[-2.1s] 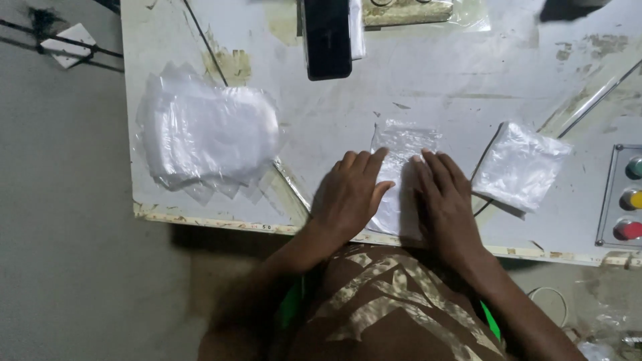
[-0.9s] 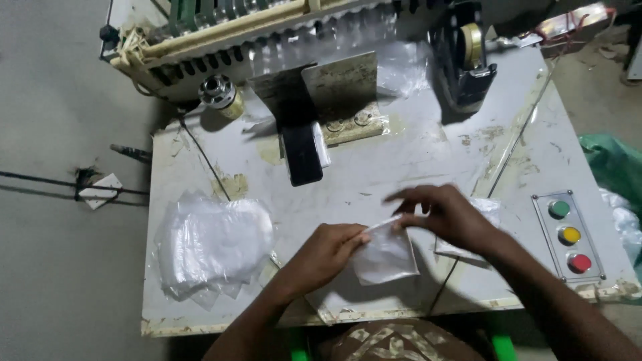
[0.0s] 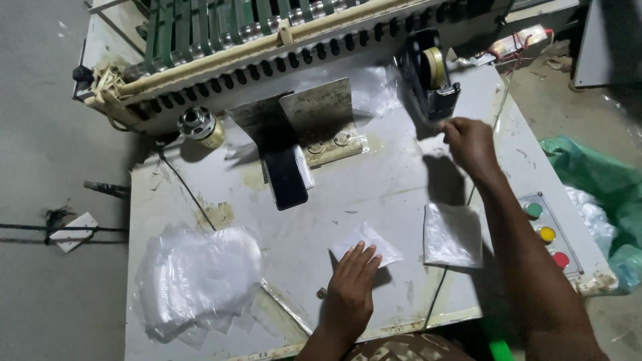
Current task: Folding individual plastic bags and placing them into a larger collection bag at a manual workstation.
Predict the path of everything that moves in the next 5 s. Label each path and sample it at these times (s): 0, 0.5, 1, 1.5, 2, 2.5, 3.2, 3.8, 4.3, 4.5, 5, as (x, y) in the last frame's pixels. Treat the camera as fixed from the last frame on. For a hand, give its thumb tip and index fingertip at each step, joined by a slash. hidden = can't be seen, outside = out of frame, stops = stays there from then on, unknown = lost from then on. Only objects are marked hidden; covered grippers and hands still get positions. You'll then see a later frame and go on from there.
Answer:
folded plastic bag packet: (367, 251) (402, 242) (458, 229) outside hidden hidden hidden hidden hidden hidden hidden
folded plastic bag packet: (452, 236) (452, 236) (459, 238) (639, 184) hidden hidden hidden hidden hidden hidden hidden
left hand: (364, 275)/(379, 255) (401, 263)/(419, 249) (447, 218)/(437, 197) (409, 198)/(406, 182) (360, 190)/(359, 179) (360, 191)/(359, 179) (358, 190)/(358, 176) (363, 190)/(362, 176) stops
right hand: (439, 125)/(436, 130) (424, 264)/(430, 257) (462, 250)/(491, 233) outside (633, 206)/(631, 200) (398, 93)/(393, 112) (385, 74)/(376, 84) (386, 82)/(380, 85) (381, 67)/(373, 88) (395, 70)/(370, 80) (393, 75)/(365, 80)

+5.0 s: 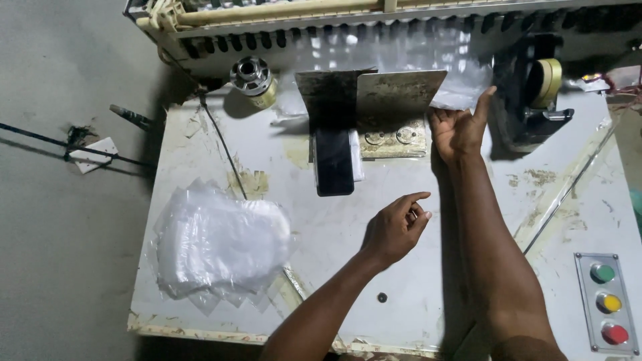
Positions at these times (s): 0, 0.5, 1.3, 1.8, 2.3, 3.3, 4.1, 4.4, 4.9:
bundle of clear plastic bags: (463, 85) (463, 85) (481, 105) (532, 273) (365, 303) (363, 249) (436, 241) (429, 258) outside
bundle of clear plastic bags: hidden hidden (476, 99) (476, 165) (459, 246) (495, 260) (505, 275) stops
left hand: (427, 215)/(428, 197) (430, 214)/(430, 197) (450, 223)/(436, 201) (493, 237)/(499, 236) (369, 308)/(349, 309) (349, 239)/(349, 257) (370, 217)/(375, 214) (351, 243)/(387, 241) outside
right hand: (495, 87)/(452, 81) (503, 85)/(455, 90) (494, 118)/(489, 115) (602, 322)/(598, 294) (423, 278)/(400, 235) (540, 227)/(537, 204) (434, 265)/(442, 257) (440, 280)/(452, 277) outside

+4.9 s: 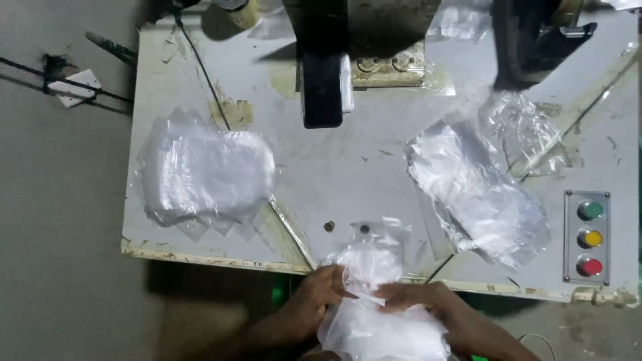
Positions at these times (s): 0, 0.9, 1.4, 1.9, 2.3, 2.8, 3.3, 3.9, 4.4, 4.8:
bundle of clear plastic bags: (379, 306) (369, 255) (368, 204) (403, 164) (361, 221) (383, 180) (370, 192) (384, 209) (377, 206) (379, 226)
single clear plastic wrapper bag: hidden hidden (188, 166) (197, 165) (317, 217) (373, 181) (369, 193) (385, 211) (378, 207) (379, 219)
left hand: (350, 297)/(356, 297) (360, 244)/(352, 239) (339, 208)/(337, 168) (238, 173)/(243, 170) (307, 258)/(328, 214) (366, 210)/(375, 191) (416, 233)/(433, 235) (379, 217)/(364, 175) (362, 215)/(359, 182) (373, 224)/(368, 202)
right hand: (402, 312)/(382, 300) (379, 260)/(375, 249) (376, 224)/(382, 188) (413, 208)/(398, 179) (374, 227)/(363, 198) (403, 206)/(399, 176) (398, 217)/(392, 226) (410, 203)/(406, 178) (384, 222)/(393, 181) (392, 226)/(386, 200)

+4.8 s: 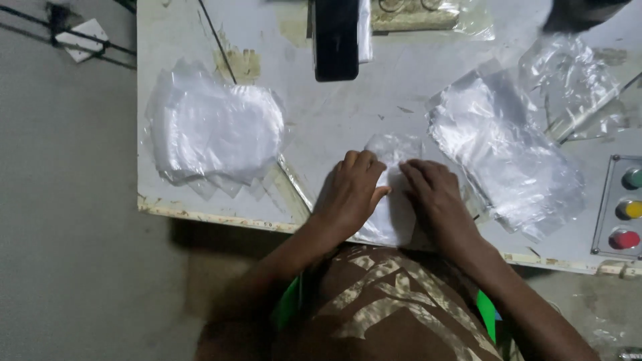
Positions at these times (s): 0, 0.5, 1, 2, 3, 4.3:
bundle of clear plastic bags: (391, 196) (391, 229) (394, 200) (413, 170) (418, 179) (433, 186)
bundle of clear plastic bags: (505, 150) (505, 150) (505, 150) (505, 150) (497, 147) (382, 263)
single clear plastic wrapper bag: (391, 189) (392, 230) (395, 201) (414, 171) (418, 179) (433, 186)
left hand: (386, 193)/(381, 169) (386, 207)/(391, 188) (385, 190)/(392, 166) (398, 193)/(422, 179) (467, 181)/(455, 163) (355, 265)/(372, 251)
right hand: (406, 195)/(401, 168) (399, 208)/(389, 199) (408, 180)/(395, 167) (568, 56)/(557, 53) (504, 153)/(549, 119) (408, 283)/(379, 249)

